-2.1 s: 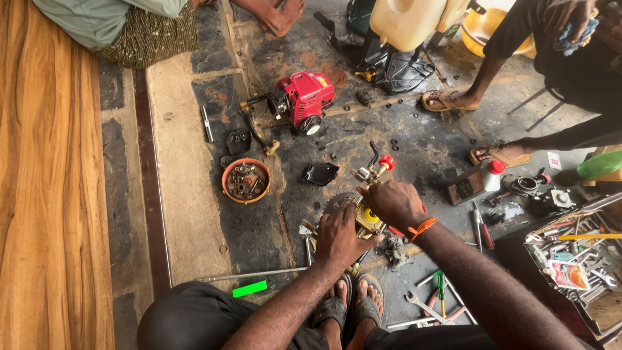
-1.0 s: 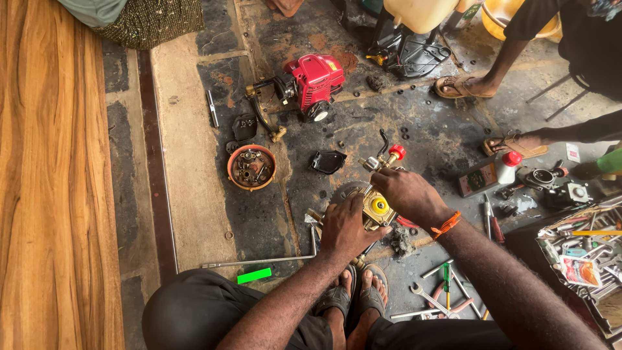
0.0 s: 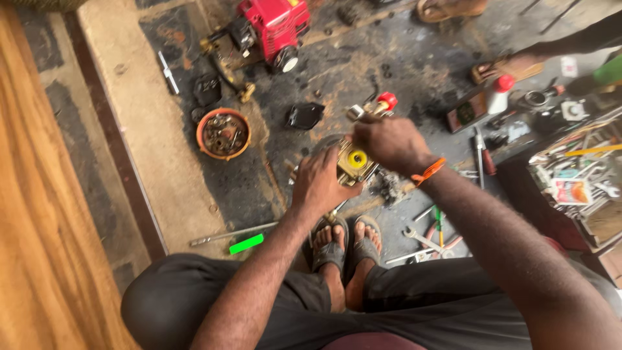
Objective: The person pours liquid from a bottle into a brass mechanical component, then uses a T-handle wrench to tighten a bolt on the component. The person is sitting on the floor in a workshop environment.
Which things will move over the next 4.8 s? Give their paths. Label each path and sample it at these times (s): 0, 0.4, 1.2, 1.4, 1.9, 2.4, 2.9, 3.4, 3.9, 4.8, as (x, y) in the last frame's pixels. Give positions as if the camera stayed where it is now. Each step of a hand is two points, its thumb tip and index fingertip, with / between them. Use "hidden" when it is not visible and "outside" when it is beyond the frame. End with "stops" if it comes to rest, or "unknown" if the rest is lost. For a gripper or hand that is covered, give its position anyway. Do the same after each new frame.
steel T-handle wrench: (251, 230) (251, 230) (297, 239) (316, 240) (442, 222) (457, 126) (412, 111) (444, 99) (418, 99) (408, 101)
right hand: (352, 142)/(361, 134) (386, 212)/(382, 205) (312, 250)/(300, 227) (342, 252)/(334, 258) (431, 224)/(430, 222) outside/(574, 129) (574, 28)/(526, 103) (597, 12)/(504, 58) outside/(407, 57) (453, 32)/(428, 62)

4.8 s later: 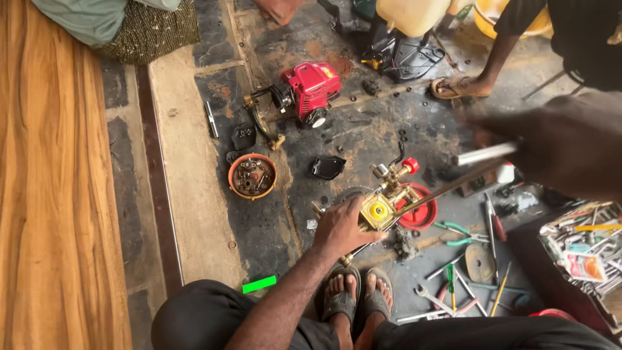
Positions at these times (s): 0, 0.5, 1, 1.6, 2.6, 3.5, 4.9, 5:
steel T-handle wrench: (468, 178) (486, 189) (472, 176) (436, 174) (429, 153) (428, 178) (471, 200) (471, 205)
right hand: (498, 120)/(469, 138) (576, 107)/(514, 171) (613, 107)/(560, 171) (566, 107)/(509, 168) (434, 80)/(416, 33) (421, 148)/(436, 166) outside/(552, 187) (609, 152)/(550, 191)

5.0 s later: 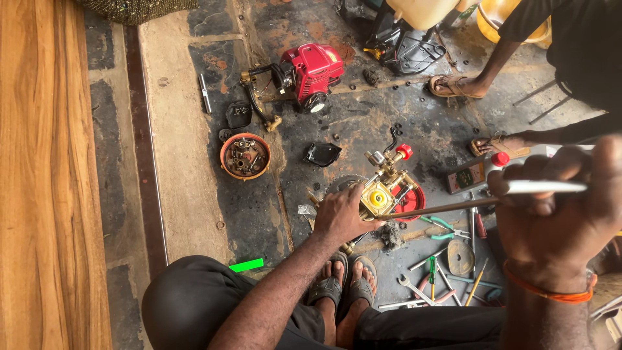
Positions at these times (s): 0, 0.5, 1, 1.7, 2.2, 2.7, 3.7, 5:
steel T-handle wrench: (476, 203) (467, 188) (468, 187) (448, 208) (469, 184) (458, 197) (464, 146) (464, 144)
right hand: (618, 161)/(558, 194) (501, 165)/(476, 132) (509, 131)/(459, 104) (537, 91)/(463, 113) (562, 160)/(511, 114) (501, 145)/(512, 161) (608, 76)/(545, 112) (484, 131)/(465, 131)

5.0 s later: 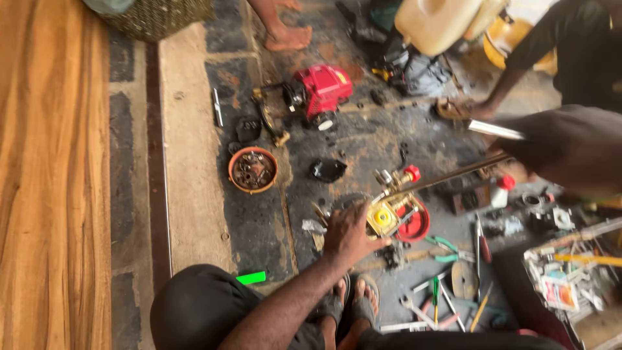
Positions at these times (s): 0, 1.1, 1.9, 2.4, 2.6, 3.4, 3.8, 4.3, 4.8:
steel T-handle wrench: (471, 168) (465, 163) (461, 178) (480, 155) (482, 169) (450, 176) (506, 208) (499, 202) (499, 206)
right hand: (491, 157)/(473, 155) (491, 149)/(462, 121) (483, 165)/(451, 138) (496, 114)/(503, 90) (502, 121)/(490, 85) (496, 100)/(507, 142) (608, 129)/(601, 188) (580, 138)/(568, 168) (542, 175)/(563, 179)

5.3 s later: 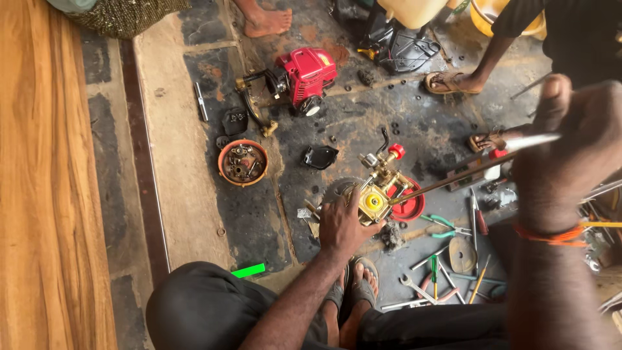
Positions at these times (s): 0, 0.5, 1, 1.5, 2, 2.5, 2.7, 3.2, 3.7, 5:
steel T-handle wrench: (476, 169) (497, 193) (483, 180) (479, 177) (482, 190) (482, 176) (488, 160) (440, 168) (453, 156) (520, 149)
right hand: (567, 98)/(566, 126) outside/(574, 169) outside/(544, 174) outside/(543, 162) (493, 208)/(507, 163) (532, 145)/(522, 156) (596, 105)/(516, 135) (593, 99)/(483, 143) (541, 91)/(477, 79) outside/(553, 97)

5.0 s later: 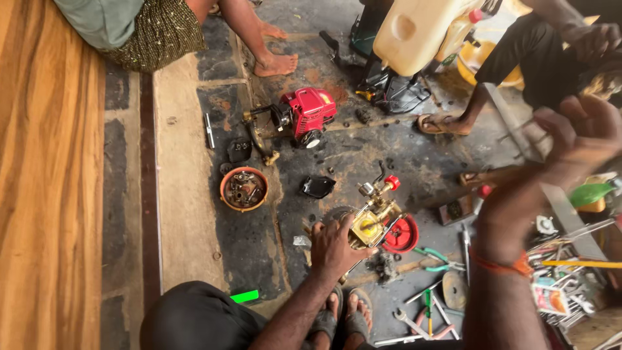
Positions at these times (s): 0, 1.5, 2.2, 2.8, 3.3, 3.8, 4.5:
steel T-handle wrench: (486, 182) (439, 240) (484, 212) (434, 174) (423, 168) (433, 171) (526, 155)
right hand: (566, 157)/(512, 139) (442, 240)/(455, 219) (593, 167)/(520, 195) (553, 122)/(475, 159) (446, 151)/(451, 138) (443, 116)/(463, 142) (605, 119)/(528, 151)

